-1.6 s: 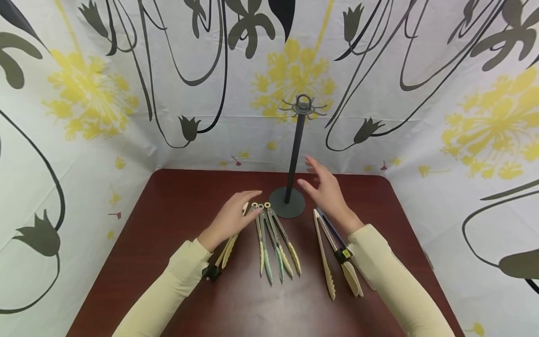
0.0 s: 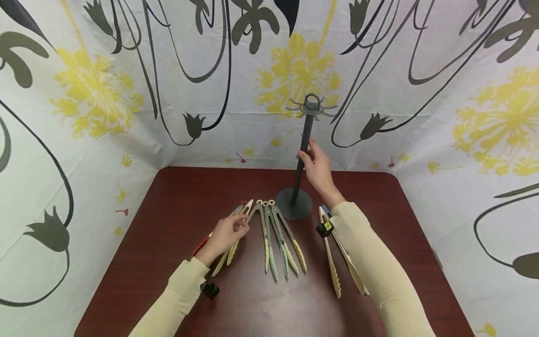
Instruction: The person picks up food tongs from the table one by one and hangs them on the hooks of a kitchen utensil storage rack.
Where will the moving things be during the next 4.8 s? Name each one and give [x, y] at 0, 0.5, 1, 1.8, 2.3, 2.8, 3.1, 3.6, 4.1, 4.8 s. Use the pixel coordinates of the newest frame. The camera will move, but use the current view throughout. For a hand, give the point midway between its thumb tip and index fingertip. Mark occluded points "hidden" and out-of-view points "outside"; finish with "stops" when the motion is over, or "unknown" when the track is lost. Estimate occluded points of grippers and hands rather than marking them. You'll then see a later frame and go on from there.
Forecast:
dark gray utensil rack with hooks: [302, 158] [305, 163] [306, 169] [308, 178] stops
left hand: [255, 222] [275, 208] [292, 198] [295, 203] [283, 208] [241, 210] [229, 223] [223, 228] [220, 231] [210, 230]
right hand: [307, 141] [308, 147] [308, 154] [312, 163] [312, 164] [341, 150] [341, 139] [323, 130] stops

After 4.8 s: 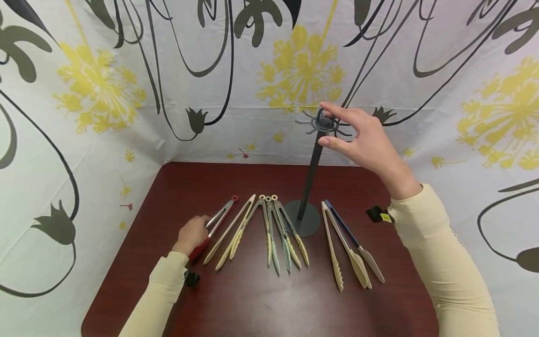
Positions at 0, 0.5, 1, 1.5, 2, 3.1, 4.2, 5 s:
red and steel tongs: [210, 229] [210, 228] [212, 227] [213, 217] [222, 204] [262, 165] [274, 164] [282, 163]
left hand: [213, 225] [218, 226] [218, 226] [220, 215] [230, 202] [265, 166] [277, 167] [284, 167]

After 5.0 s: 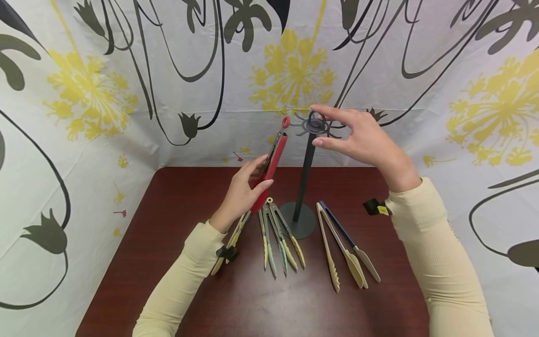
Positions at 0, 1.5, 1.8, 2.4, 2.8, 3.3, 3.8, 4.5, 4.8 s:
red and steel tongs: [271, 166] [279, 168] [282, 168] [285, 169] [285, 168] [287, 166] [286, 165] [289, 163] [289, 163]
left hand: [276, 169] [283, 173] [286, 174] [288, 176] [288, 175] [289, 174] [286, 171] [252, 178] [240, 194]

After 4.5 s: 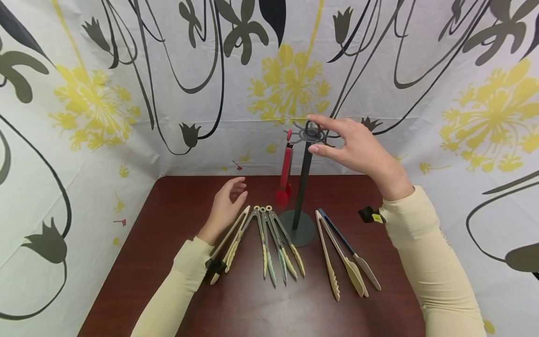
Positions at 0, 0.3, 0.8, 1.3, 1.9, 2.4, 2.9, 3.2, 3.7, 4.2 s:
left hand: [251, 185] [239, 201] [228, 224] [223, 237] [225, 241] [228, 242] [223, 242] [217, 243] [224, 239] [227, 242]

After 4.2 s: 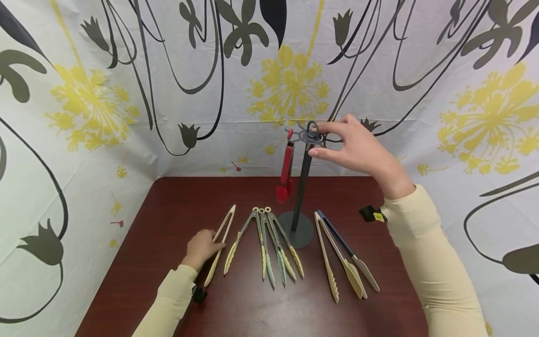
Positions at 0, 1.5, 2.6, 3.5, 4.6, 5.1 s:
cream plastic tongs: [218, 243] [225, 212] [254, 175] [269, 173] [282, 174] [286, 174]
left hand: [226, 243] [230, 213] [260, 178] [273, 182] [288, 182] [292, 180]

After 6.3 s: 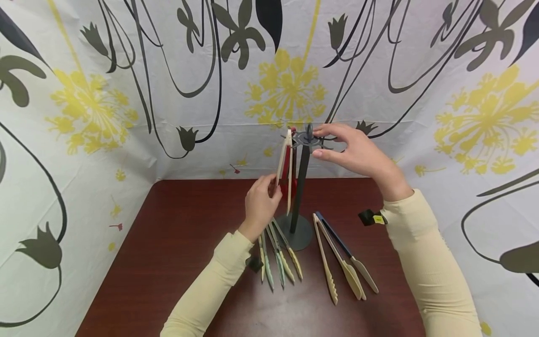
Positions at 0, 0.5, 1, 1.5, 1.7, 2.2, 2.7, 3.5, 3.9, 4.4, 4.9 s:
steel tongs with yellow tips: [260, 250] [260, 250] [260, 250] [260, 250] [260, 250] [260, 250] [260, 250] [245, 248] [234, 249] stops
left hand: [284, 181] [284, 183] [284, 184] [274, 188] [261, 194] [243, 224] [241, 243] [239, 246] [232, 247] [234, 241] [248, 243]

